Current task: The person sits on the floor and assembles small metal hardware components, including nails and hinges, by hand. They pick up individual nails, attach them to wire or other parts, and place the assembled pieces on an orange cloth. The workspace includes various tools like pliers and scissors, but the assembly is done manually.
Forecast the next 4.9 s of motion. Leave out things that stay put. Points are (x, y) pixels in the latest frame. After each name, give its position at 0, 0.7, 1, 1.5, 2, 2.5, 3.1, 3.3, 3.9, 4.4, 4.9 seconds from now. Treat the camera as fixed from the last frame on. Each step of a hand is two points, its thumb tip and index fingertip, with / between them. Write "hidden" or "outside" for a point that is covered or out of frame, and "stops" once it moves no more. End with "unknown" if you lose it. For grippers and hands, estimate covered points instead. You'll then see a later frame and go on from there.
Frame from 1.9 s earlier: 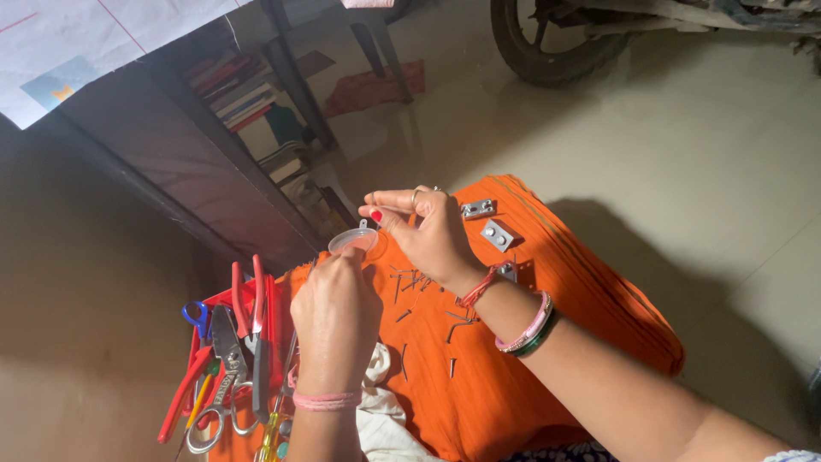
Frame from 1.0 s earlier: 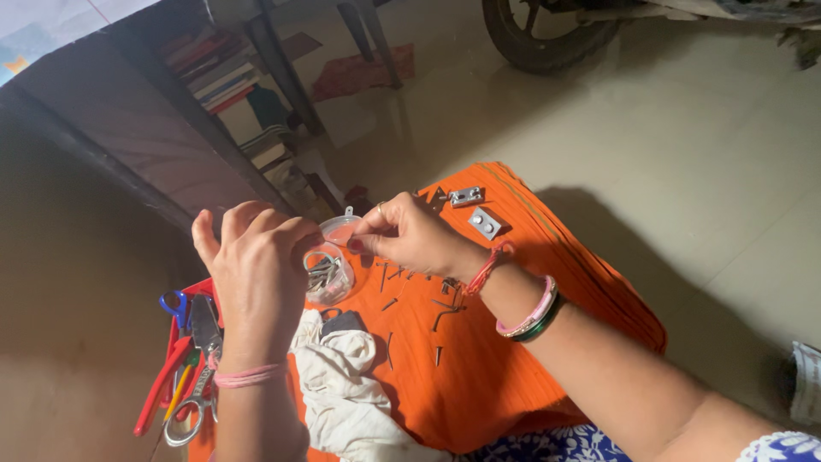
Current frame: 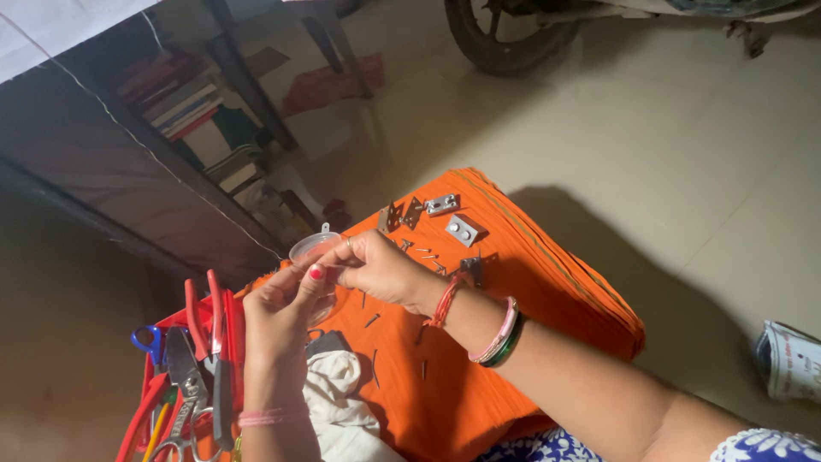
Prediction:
thin metal wire: (205, 201) (296, 171) (301, 176) (304, 185) (300, 188) (303, 191) (324, 252) (327, 240) (325, 219) (326, 209) (350, 221)
left hand: (316, 270)/(321, 262) (318, 275)/(326, 264) (322, 270)/(321, 264) (316, 273)/(311, 270) (311, 270)/(315, 262) (309, 277)/(319, 270) (296, 286)/(290, 271) (325, 281)/(305, 266) (324, 285)/(314, 280) (325, 281)/(321, 282) (330, 273)/(331, 273)
right hand: (323, 275)/(311, 273) (346, 272)/(329, 263) (345, 268)/(329, 255) (347, 277)/(327, 261) (337, 262)/(319, 258) (333, 266)/(308, 262) (349, 250)/(340, 250) (317, 273)/(314, 276) (331, 267)/(328, 269) (334, 269)/(337, 272) (351, 255)/(342, 265)

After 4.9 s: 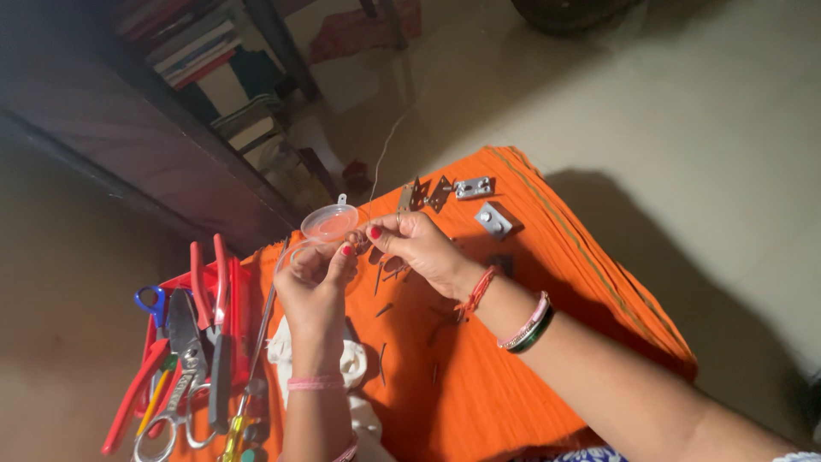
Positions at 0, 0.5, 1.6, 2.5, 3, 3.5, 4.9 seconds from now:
thin metal wire: (373, 193) (375, 190) (351, 205) (368, 251) (367, 250) (371, 251) (378, 249)
left hand: (347, 248)/(348, 246) (358, 245)/(359, 247) (364, 249)/(365, 251) (340, 248)/(333, 242) (338, 253)/(341, 243) (365, 258)/(345, 237) (372, 257)/(347, 239)
right hand: (371, 230)/(360, 239) (376, 229)/(371, 246) (380, 238)/(374, 246) (382, 250)/(384, 258) (384, 248)/(379, 260) (380, 238)/(377, 254) (384, 242)/(378, 245)

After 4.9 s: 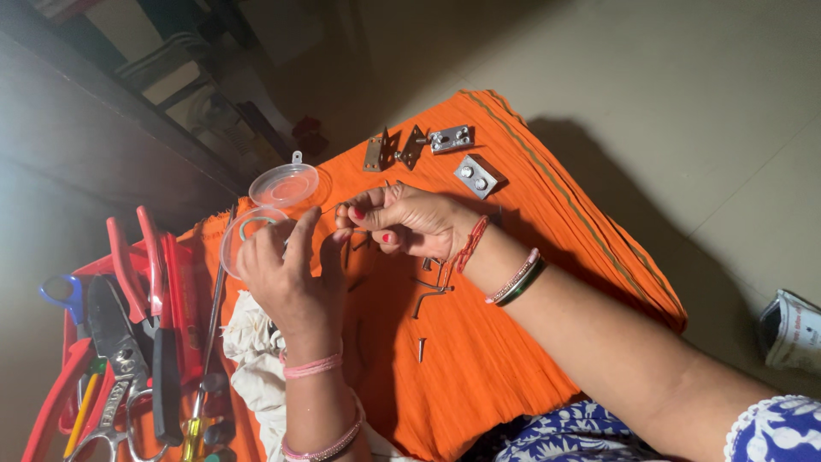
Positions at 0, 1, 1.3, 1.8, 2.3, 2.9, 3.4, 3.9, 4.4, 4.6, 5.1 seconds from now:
thin metal wire: (349, 221) (331, 192) (330, 188) (327, 192) (327, 202) (325, 231) (333, 237) (339, 237) (325, 233) (333, 223) (334, 201)
left hand: (344, 230)/(312, 211) (308, 241)/(299, 218) (325, 243)/(315, 224) (315, 249)/(312, 231) (332, 248)/(333, 249) (305, 254)/(309, 253) (309, 252)/(314, 253) (326, 240)/(306, 240) (291, 219)/(274, 212) (290, 220)/(277, 217) (316, 225)/(310, 229)
right hand: (355, 213)/(347, 217) (353, 203)/(331, 193) (346, 207)/(327, 194) (343, 213)/(326, 200) (336, 218)/(322, 202) (342, 241)/(324, 237) (335, 251)/(329, 244) (362, 248)/(335, 248) (344, 249)/(330, 240) (351, 237)/(340, 229) (367, 232)/(348, 210)

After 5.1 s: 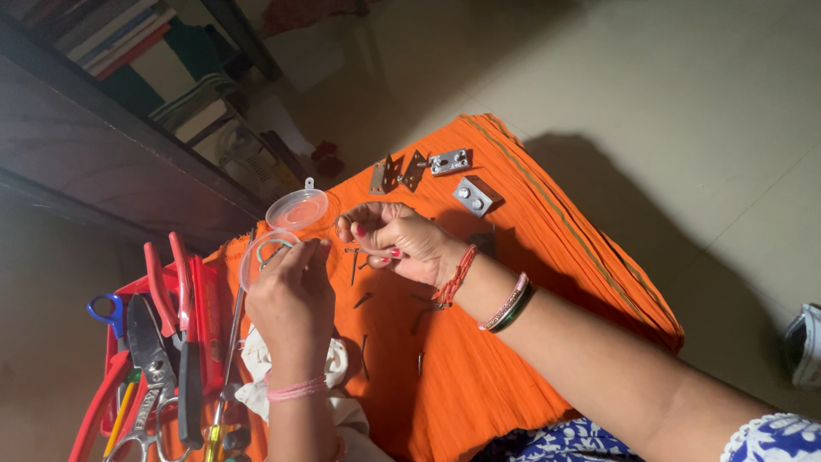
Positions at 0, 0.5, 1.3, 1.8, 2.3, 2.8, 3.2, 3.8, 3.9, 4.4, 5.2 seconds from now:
thin metal wire: (339, 221) (335, 236) (348, 238) (348, 233) (332, 240) (329, 236) (330, 248) (345, 244) (342, 245) stops
left hand: (321, 243)/(316, 247) (300, 259)/(315, 233) (327, 254)/(325, 233) (344, 253)/(339, 234) (292, 266)/(305, 241) (314, 249)/(313, 238) (315, 254)/(313, 244) (329, 247)/(337, 242) (328, 254)/(336, 244) (331, 246)/(342, 244) (329, 249)/(337, 239)
right hand: (370, 248)/(352, 228) (353, 225)/(342, 236) (356, 232)/(353, 231) (356, 231)/(351, 226) (340, 224)/(332, 241) (345, 225)/(334, 233) (349, 235)/(340, 254) (358, 233)/(358, 241) (355, 232)/(352, 248) (360, 230)/(359, 250) (352, 221)/(345, 249)

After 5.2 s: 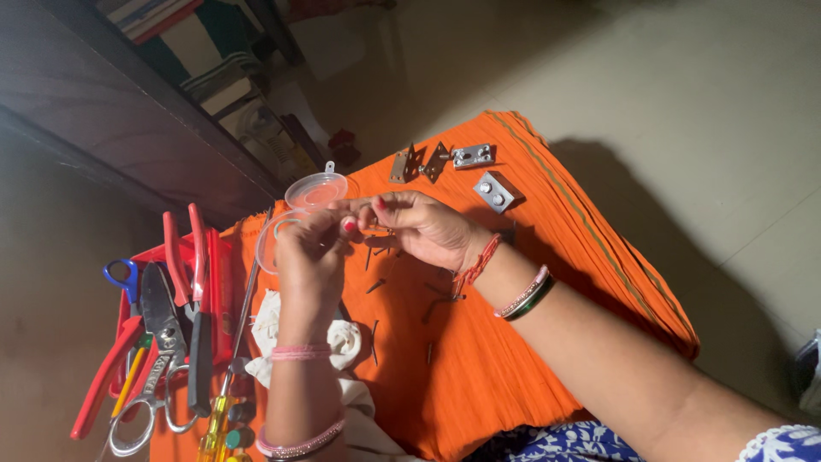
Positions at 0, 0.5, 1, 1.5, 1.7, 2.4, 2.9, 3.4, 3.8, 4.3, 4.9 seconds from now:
thin metal wire: (363, 216) (370, 215) (375, 200) (361, 211) (358, 219) (365, 234) (370, 213) (368, 221) (369, 222) (368, 214) (361, 206)
left hand: (352, 224)/(360, 216) (347, 222)/(352, 210) (362, 216)/(378, 213) (351, 220)/(359, 214) (342, 234)/(345, 224) (341, 224)/(343, 216) (345, 228)/(346, 219) (348, 221)/(342, 213) (357, 215)/(349, 214) (365, 219)/(353, 213) (353, 213)/(348, 200)
right hand: (379, 198)/(369, 226) (380, 203)/(364, 215) (396, 181)/(383, 200) (375, 195)/(349, 202) (371, 200)/(350, 220) (372, 214)/(363, 224) (380, 202)/(356, 202) (376, 207)/(366, 218) (379, 216)/(363, 211) (380, 212)/(371, 201) (376, 185)/(365, 202)

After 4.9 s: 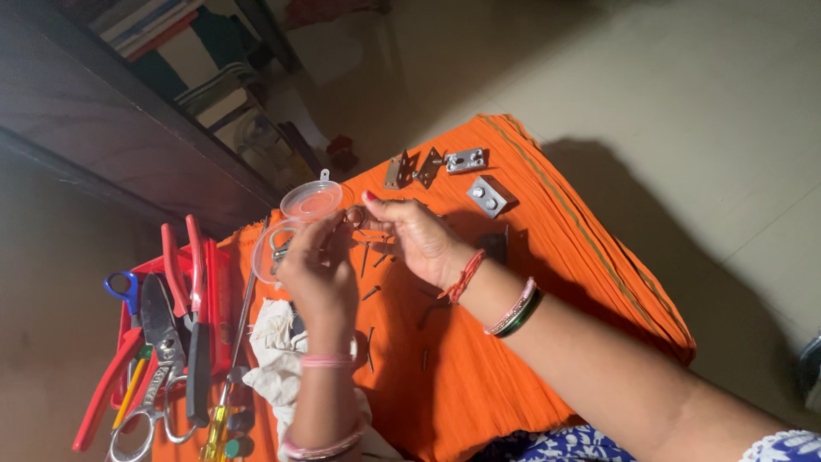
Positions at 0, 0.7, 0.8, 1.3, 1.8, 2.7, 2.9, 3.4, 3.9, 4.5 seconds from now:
thin metal wire: (355, 218) (352, 238) (356, 242) (360, 228) (347, 226) (353, 227) (354, 222) (350, 245) (353, 233) (352, 228)
left hand: (347, 226)/(342, 213) (342, 240)/(340, 231) (343, 242)/(341, 229) (347, 232)/(350, 222) (341, 233)/(338, 218) (343, 239)/(340, 218) (349, 236)/(344, 217) (334, 249)/(339, 232) (338, 243)/(327, 218) (342, 244)/(320, 217)
right hand: (369, 197)/(359, 214) (364, 230)/(352, 244) (365, 233)/(356, 243) (374, 224)/(353, 216) (363, 235)/(348, 226) (361, 228)/(346, 219) (369, 232)/(362, 221) (356, 238)/(347, 246) (365, 228)/(364, 231) (371, 215)/(369, 236)

